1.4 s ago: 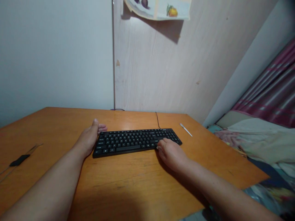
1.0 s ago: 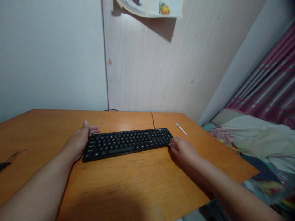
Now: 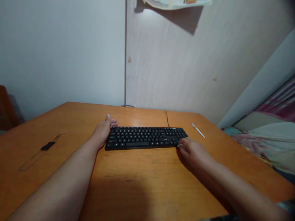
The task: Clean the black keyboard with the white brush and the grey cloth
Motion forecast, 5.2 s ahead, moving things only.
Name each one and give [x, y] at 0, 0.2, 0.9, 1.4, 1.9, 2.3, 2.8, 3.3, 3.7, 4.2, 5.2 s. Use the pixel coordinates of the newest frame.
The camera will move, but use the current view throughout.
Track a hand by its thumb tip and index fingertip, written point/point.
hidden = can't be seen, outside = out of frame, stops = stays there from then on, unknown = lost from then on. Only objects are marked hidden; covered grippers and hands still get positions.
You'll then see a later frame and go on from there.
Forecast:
small crumpled grey-white cloth: [180, 146] [175, 146] [153, 149] hidden hidden hidden [128, 139] [131, 136] [131, 135] [132, 133] [121, 126]
right hand: [181, 147]/[180, 149] [175, 147]/[174, 149] [154, 149]/[153, 152] [140, 150]/[141, 154] [126, 151]/[126, 154] [112, 153]/[114, 155] [129, 140]/[128, 141] [131, 137]/[130, 137] [132, 136]/[131, 136] [133, 133]/[132, 134] [122, 128]/[121, 127]

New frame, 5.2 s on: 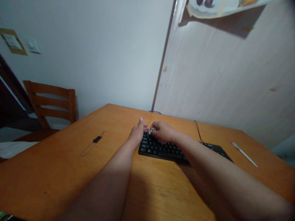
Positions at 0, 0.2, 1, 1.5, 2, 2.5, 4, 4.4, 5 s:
small crumpled grey-white cloth: [152, 131] [150, 131] [147, 128] [151, 131] [153, 133] [169, 138] [155, 129] [171, 132] [191, 135]
right hand: [153, 133]/[151, 132] [152, 132]/[150, 132] [147, 131]/[146, 130] [153, 134]/[152, 133] [156, 135]/[155, 133] [169, 137]/[168, 135] [157, 133]/[155, 133] [172, 136]/[170, 136] [190, 140]/[191, 139]

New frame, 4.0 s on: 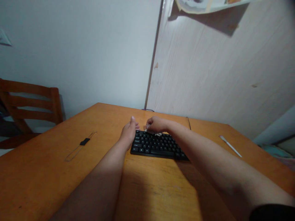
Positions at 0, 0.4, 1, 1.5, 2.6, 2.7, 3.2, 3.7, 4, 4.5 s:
small crumpled grey-white cloth: [147, 128] [163, 130] [183, 131] [195, 133] [210, 137] [207, 136] [212, 137] [199, 135] [192, 135] [177, 133]
right hand: [149, 131]/[148, 131] [165, 134]/[163, 134] [182, 136]/[183, 135] [195, 137]/[195, 137] [209, 140]/[209, 139] [207, 140]/[206, 139] [211, 141]/[210, 141] [201, 140]/[198, 139] [194, 139]/[190, 138] [179, 137]/[175, 136]

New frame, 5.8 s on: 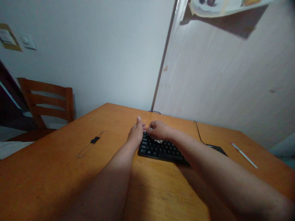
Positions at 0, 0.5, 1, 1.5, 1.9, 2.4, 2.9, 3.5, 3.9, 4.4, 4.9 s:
small crumpled grey-white cloth: [150, 131] [148, 131] [174, 135] [196, 139] [188, 137] [185, 138] [189, 145] [190, 156] [191, 157] [189, 159] [197, 157]
right hand: [150, 134]/[149, 134] [149, 135]/[148, 134] [174, 139]/[173, 138] [197, 143]/[195, 141] [188, 141]/[186, 139] [185, 142]/[184, 140] [189, 148]/[188, 148] [193, 161]/[190, 160] [193, 162]/[191, 163] [193, 163]/[190, 164] [202, 162]/[199, 162]

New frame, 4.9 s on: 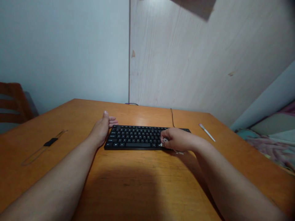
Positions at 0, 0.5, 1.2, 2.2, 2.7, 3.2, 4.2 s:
small crumpled grey-white cloth: [164, 142] [168, 139] [175, 126] [169, 129] [173, 138] [179, 148] [172, 127]
right hand: [167, 146]/[165, 146] [170, 142]/[169, 142] [175, 127]/[175, 126] [171, 128]/[169, 130] [177, 140]/[172, 141] [183, 151]/[177, 152] [174, 129]/[171, 129]

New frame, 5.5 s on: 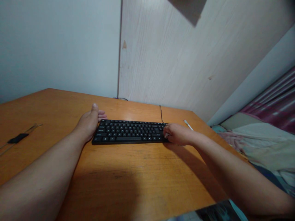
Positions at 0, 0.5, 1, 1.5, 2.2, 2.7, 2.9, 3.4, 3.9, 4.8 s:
small crumpled grey-white cloth: [166, 135] [171, 135] [165, 120] [165, 125] [170, 133] [174, 134] [172, 124] [167, 122] [171, 131] [176, 128]
right hand: [170, 137]/[166, 139] [173, 139]/[169, 139] [167, 123]/[163, 122] [168, 127]/[164, 127] [173, 137]/[169, 138] [175, 137]/[172, 138] [175, 127]/[171, 125] [169, 125]/[166, 126] [174, 134]/[170, 135] [179, 131]/[176, 130]

